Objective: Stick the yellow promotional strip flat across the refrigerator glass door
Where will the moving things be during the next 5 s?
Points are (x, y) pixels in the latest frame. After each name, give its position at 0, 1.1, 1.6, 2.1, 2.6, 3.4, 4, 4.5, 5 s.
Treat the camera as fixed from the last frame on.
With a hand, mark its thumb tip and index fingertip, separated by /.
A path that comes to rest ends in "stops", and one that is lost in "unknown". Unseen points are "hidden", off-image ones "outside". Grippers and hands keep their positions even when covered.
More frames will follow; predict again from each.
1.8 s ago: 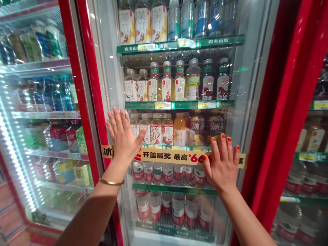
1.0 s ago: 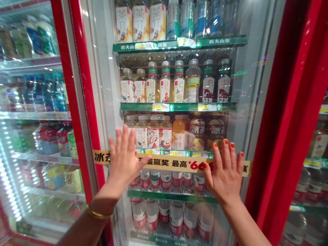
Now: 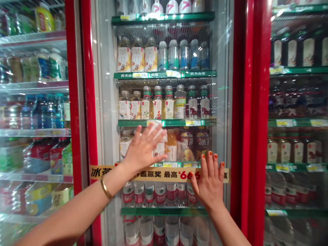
white tissue: (155, 128) (151, 130) (132, 134) (139, 142) hidden hidden hidden hidden (188, 164)
left hand: (169, 159)/(168, 133) (163, 155)/(160, 133) (148, 153)/(140, 134) (154, 164)/(145, 145) (155, 173)/(146, 153) (130, 180)/(113, 170) (156, 179)/(140, 162) (150, 164)/(132, 150) (147, 188)/(143, 167)
right hand: (191, 171)/(204, 156) (193, 172)/(204, 157) (194, 172)/(204, 157) (194, 173)/(205, 157) (194, 174)/(204, 157) (196, 173)/(205, 157) (196, 173)/(204, 158) (197, 173)/(205, 158) (171, 195)/(178, 168)

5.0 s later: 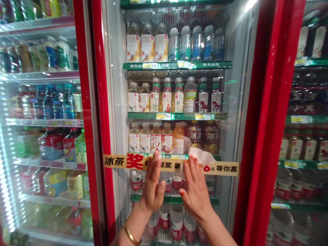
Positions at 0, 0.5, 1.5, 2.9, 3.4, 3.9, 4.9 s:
white tissue: (199, 156) (221, 167) (227, 140) (217, 151) (199, 147) (197, 164) (226, 152)
left hand: (159, 178)/(156, 158) (144, 165)/(136, 152) unknown
right hand: (182, 185)/(189, 161) (194, 175)/(208, 162) (200, 157)/(220, 141) (216, 159)/(217, 144) (183, 174)/(195, 153) (186, 178)/(198, 162) (204, 165)/(222, 149)

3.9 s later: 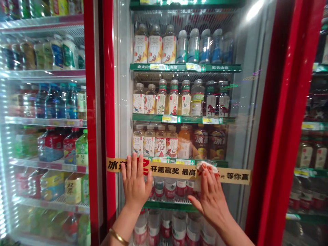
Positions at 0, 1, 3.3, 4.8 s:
white tissue: (206, 170) (238, 159) (224, 16) (230, 34)
right hand: (194, 185)/(209, 168) (213, 172)/(234, 156) (205, 43)/(227, 14) (209, 60)/(227, 30)

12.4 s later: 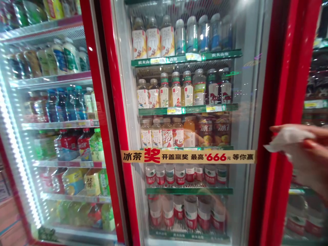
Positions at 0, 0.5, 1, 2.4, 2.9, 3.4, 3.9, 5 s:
white tissue: hidden (232, 139) (202, 163) (216, 155) (229, 138) (233, 118) (192, 115) (232, 142)

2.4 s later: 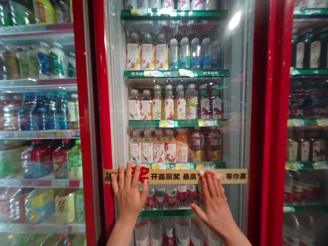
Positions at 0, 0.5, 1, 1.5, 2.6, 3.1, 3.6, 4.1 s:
white tissue: (209, 175) (221, 158) (224, 137) (184, 132) (225, 162) (243, 172) (229, 175) (217, 180)
left hand: (143, 178)/(139, 165) (143, 178)/(139, 165) (143, 179)/(139, 165) (143, 179)/(138, 165) (140, 179)/(129, 167) (141, 180)/(136, 167) stops
right hand: (192, 194)/(204, 171) (195, 178)/(208, 157) (194, 162)/(206, 142) (166, 160)/(172, 138) (199, 177)/(213, 161) (213, 188)/(230, 175) (206, 194)/(221, 179) (194, 199)/(209, 183)

